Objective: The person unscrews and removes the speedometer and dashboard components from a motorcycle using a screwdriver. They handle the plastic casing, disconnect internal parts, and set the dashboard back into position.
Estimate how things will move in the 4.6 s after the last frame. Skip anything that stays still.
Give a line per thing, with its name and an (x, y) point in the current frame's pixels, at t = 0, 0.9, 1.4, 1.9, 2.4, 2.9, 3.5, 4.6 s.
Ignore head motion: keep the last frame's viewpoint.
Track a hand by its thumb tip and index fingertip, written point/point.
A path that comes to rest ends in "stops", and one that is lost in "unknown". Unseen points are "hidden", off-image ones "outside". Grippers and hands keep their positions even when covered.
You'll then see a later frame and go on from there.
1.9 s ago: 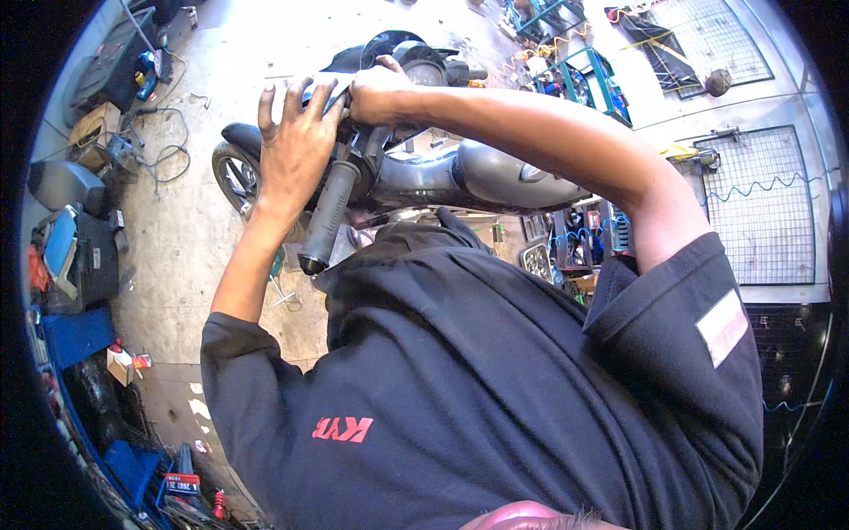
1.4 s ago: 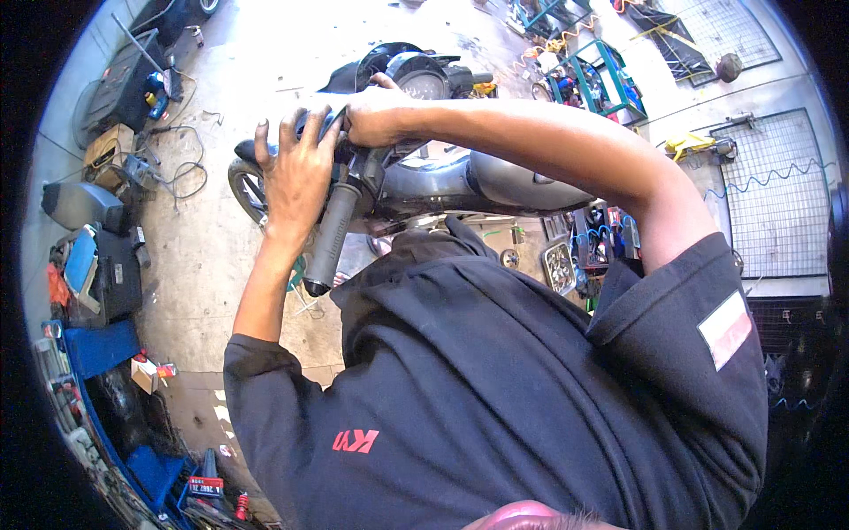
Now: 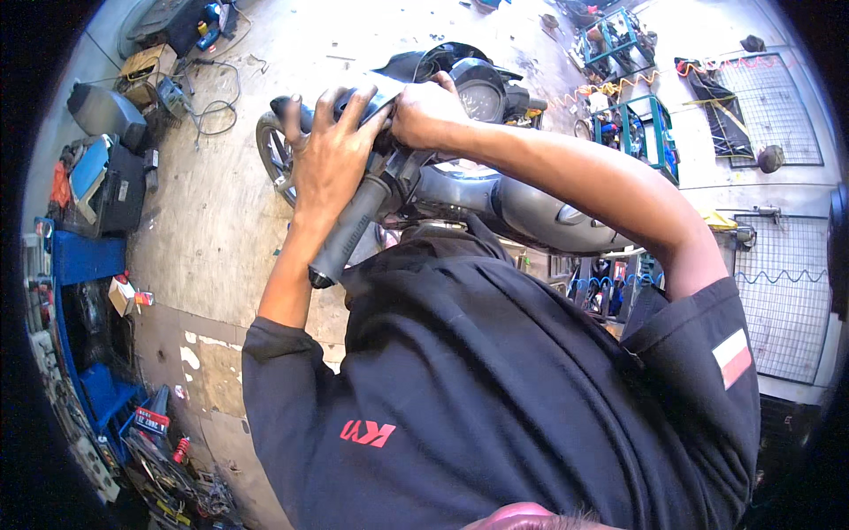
black plastic headlight cowl: (378, 82) (389, 78) (391, 81) (395, 79) (399, 79) (393, 79) stops
right hand: (390, 128)/(405, 122) (404, 122)/(410, 114) (404, 128)/(406, 118) (400, 126)/(406, 120) (403, 133)/(404, 123) (402, 135)/(404, 124) (403, 140)/(395, 133) (395, 132)/(400, 128)

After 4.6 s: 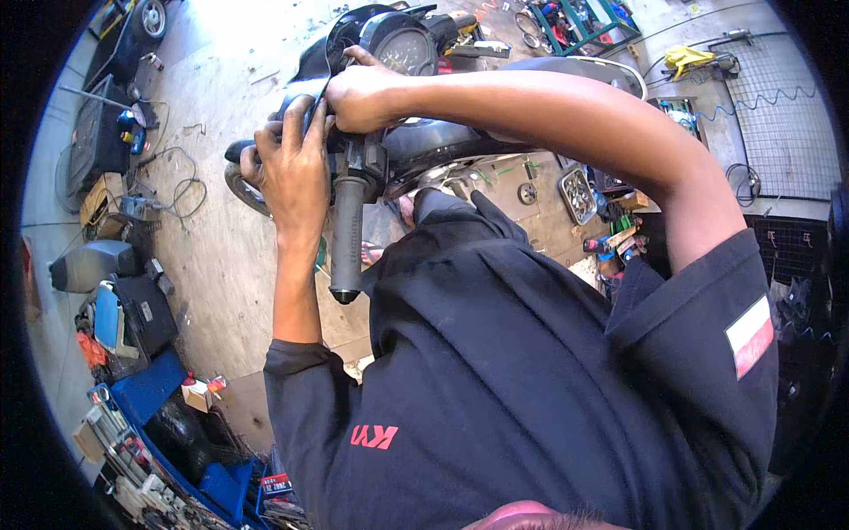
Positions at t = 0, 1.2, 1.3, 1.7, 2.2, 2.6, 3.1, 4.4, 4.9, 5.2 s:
black plastic headlight cowl: (312, 79) (303, 91) (307, 82) (305, 86) (299, 92) (303, 88) (300, 97) stops
left hand: (315, 137)/(321, 106) (321, 152)/(321, 121) (323, 153)/(324, 121) (324, 163)/(322, 133) (323, 161)/(323, 136) (324, 156)/(322, 129) (325, 150)/(322, 122) (320, 144)/(317, 126) stops
right hand: (343, 121)/(347, 113) (348, 132)/(355, 120) (353, 127)/(354, 118) (366, 63)/(344, 75) (353, 105)/(352, 114) (354, 105)/(344, 119) (355, 105)/(347, 116) (350, 118)/(359, 112) (347, 129)/(346, 126) (344, 129)/(351, 113)

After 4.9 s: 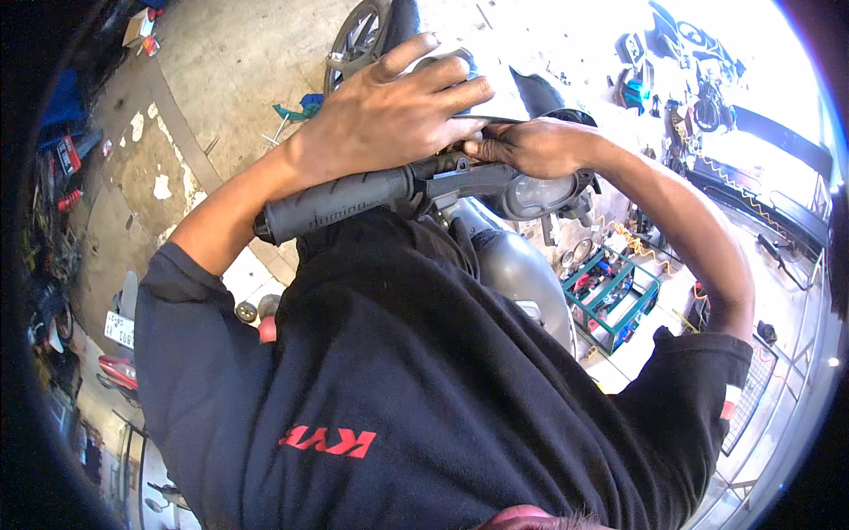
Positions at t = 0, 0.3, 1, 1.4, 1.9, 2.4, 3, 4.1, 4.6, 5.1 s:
black plastic headlight cowl: (511, 90) (510, 85) (513, 88) (493, 87) (495, 99) (500, 96) (503, 97) (518, 96) (531, 105) (543, 110)
left hand: (448, 122)/(471, 114) (442, 121)/(470, 112) (442, 122)/(468, 116) (433, 134)/(464, 116) (447, 129)/(470, 96) (447, 128)/(468, 106) (426, 139)/(455, 116) (455, 153)/(474, 128) (483, 147)/(503, 125) (465, 145)/(487, 122)
right hand: (468, 151)/(465, 139) (466, 146)/(480, 140) (496, 152)/(483, 134) (550, 142)/(528, 122) (505, 160)/(498, 147) (504, 178)/(498, 166) (493, 162)/(493, 157) (483, 152)/(505, 164) (489, 155)/(492, 156) (489, 157)/(495, 160)

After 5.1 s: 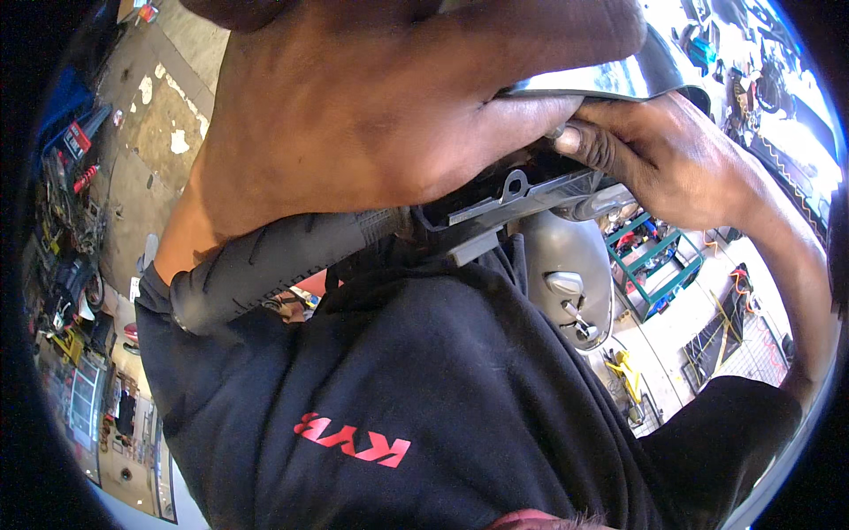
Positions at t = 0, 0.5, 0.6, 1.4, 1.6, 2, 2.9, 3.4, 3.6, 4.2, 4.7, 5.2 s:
black plastic headlight cowl: (637, 69) (636, 61) (636, 50) (597, 51) (602, 53) (593, 46) (564, 23) (564, 23) (564, 23) (564, 23) (564, 23) (536, 18)
left hand: (524, 129)/(569, 92) (520, 140)/(563, 101) (516, 138)/(557, 99) (474, 127)/(516, 83) (469, 127)/(529, 84) (494, 156)/(546, 122) outside outside (182, 147)/(185, 148) (314, 251)/(306, 227) (731, 98)/(697, 80) (665, 138)/(635, 107)
right hand: (562, 143)/(566, 138) (546, 145)/(555, 137) (542, 143)/(553, 134) (570, 157)/(535, 134) (560, 158)/(530, 124) (603, 178)/(593, 139) unknown

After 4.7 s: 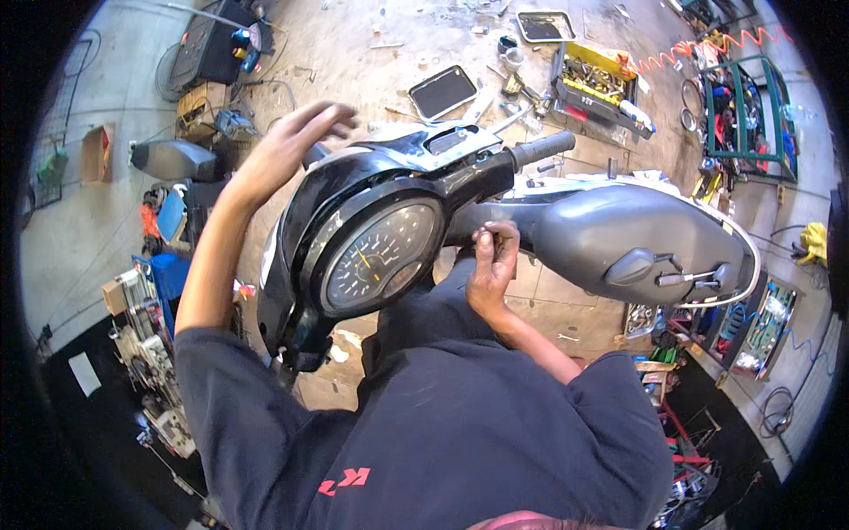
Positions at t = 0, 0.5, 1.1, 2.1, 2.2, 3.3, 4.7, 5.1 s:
black plastic headlight cowl: (325, 183) (354, 180) (352, 185) (343, 188) (345, 188) (339, 178) (366, 184) (363, 194)
left hand: (338, 116)/(355, 125) (470, 119)/(452, 125) (470, 106)/(453, 117) (484, 132)/(474, 124) (484, 131)/(474, 123) (481, 121)/(468, 109) (271, 219)/(296, 205) (273, 237)/(299, 229)
right hand: (483, 235)/(485, 226) (498, 203)/(503, 189) (488, 186)/(505, 180) (509, 163)/(524, 148) (510, 162)/(525, 148) (507, 155)/(518, 140) (286, 221)/(292, 192) (291, 222)/(292, 206)

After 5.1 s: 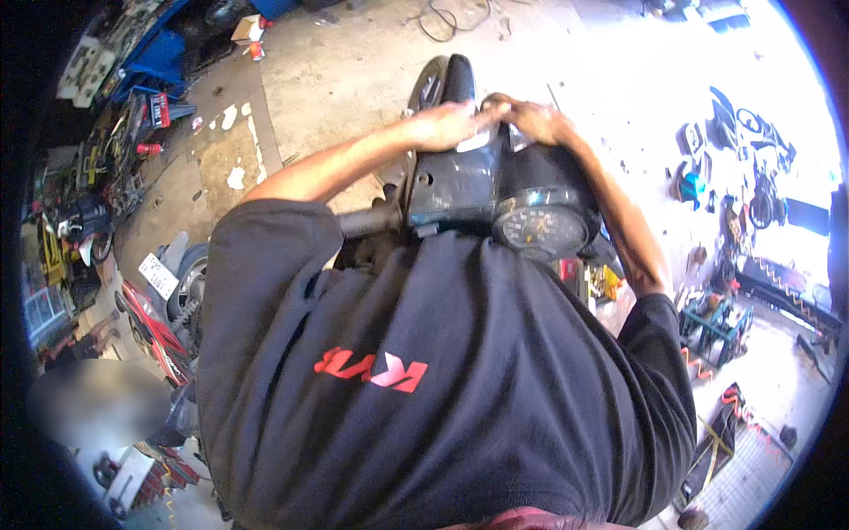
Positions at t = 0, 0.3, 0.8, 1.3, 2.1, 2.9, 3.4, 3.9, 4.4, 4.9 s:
black plastic headlight cowl: (511, 162) (498, 164) (500, 162) (497, 158) (487, 180) (493, 182) (496, 180) (504, 160) (495, 162) (524, 157)
left hand: (500, 109)/(469, 114) (478, 108)/(452, 111) (482, 105)/(446, 112) (482, 115)/(455, 121) (458, 149)/(452, 144) (437, 144)/(447, 148) (457, 157)/(418, 140) (453, 166)/(424, 138) (483, 104)/(451, 108) (571, 115)/(535, 125)
right hand: (492, 112)/(487, 101) (478, 111)/(477, 96) (477, 110)/(473, 99) (479, 116)/(471, 103) (447, 142)/(437, 138) (440, 143)/(451, 133) (432, 134)/(426, 127) (497, 107)/(491, 112) (499, 119)/(493, 119) (609, 174)/(612, 161)

